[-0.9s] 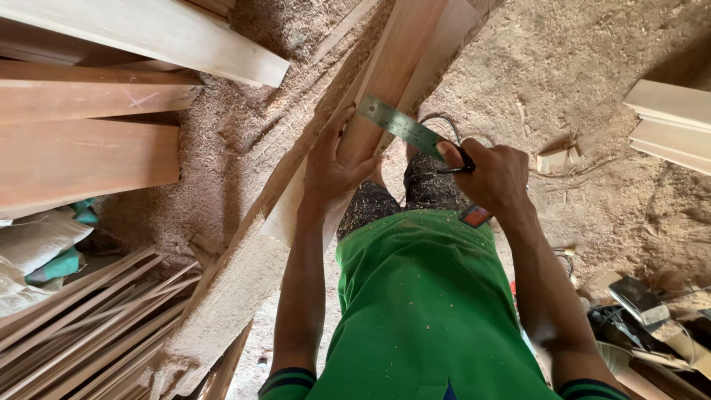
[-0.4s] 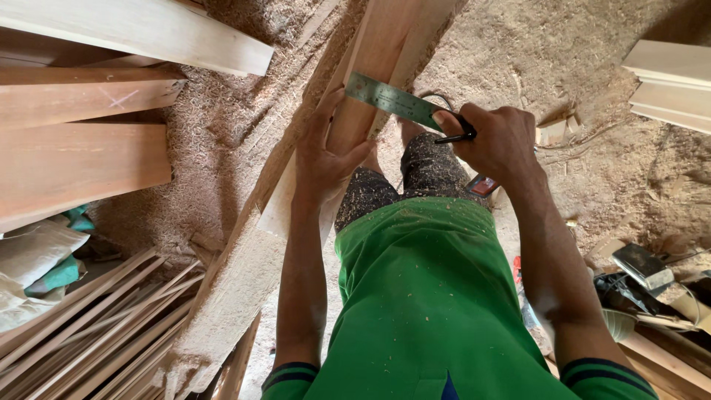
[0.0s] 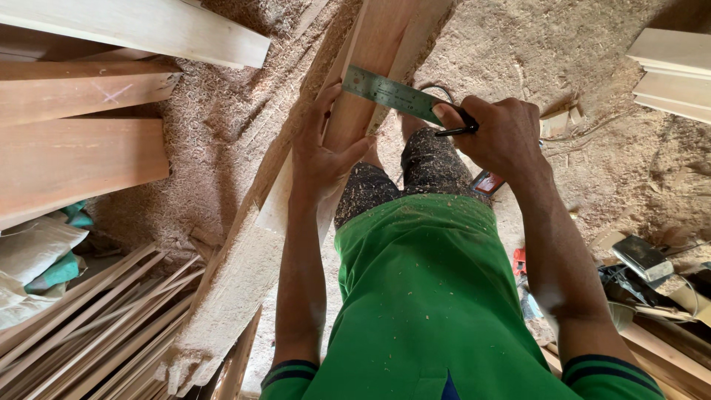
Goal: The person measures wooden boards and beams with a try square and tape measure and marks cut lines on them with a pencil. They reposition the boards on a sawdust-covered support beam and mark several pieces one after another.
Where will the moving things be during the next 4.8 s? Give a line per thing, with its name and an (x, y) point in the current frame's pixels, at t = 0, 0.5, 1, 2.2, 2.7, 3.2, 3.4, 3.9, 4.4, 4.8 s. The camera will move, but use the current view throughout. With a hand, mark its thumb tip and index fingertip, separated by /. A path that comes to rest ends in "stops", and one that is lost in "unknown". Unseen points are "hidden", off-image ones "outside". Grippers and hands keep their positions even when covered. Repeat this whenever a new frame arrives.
steel try square with orange and black handle: (422, 106) (422, 106) (425, 107) (458, 85) outside (425, 63) (368, 100) (367, 91) (368, 86) (369, 84)
black marking pen: (454, 132) (455, 132) (454, 136) (488, 120) (573, 51) (478, 35) outside outside outside outside
short planed wooden board: (362, 78) (363, 79) (364, 80) (374, 78) (350, 95) (328, 106) stops
left hand: (373, 143)/(338, 89) (375, 143)/(341, 90) (376, 142)/(343, 87) (375, 163)/(343, 92) (375, 140)/(350, 89) (384, 110)/(371, 100) (351, 130)/(348, 137) (348, 126)/(340, 143) (349, 122)/(340, 145) (352, 117)/(339, 144)
right hand: (439, 112)/(468, 130) (451, 129)/(463, 126) (440, 113)/(470, 130) (474, 89)/(488, 116) (559, 25)/(513, 49) (450, 45)/(467, 69) outside/(449, 2) outside outside outside

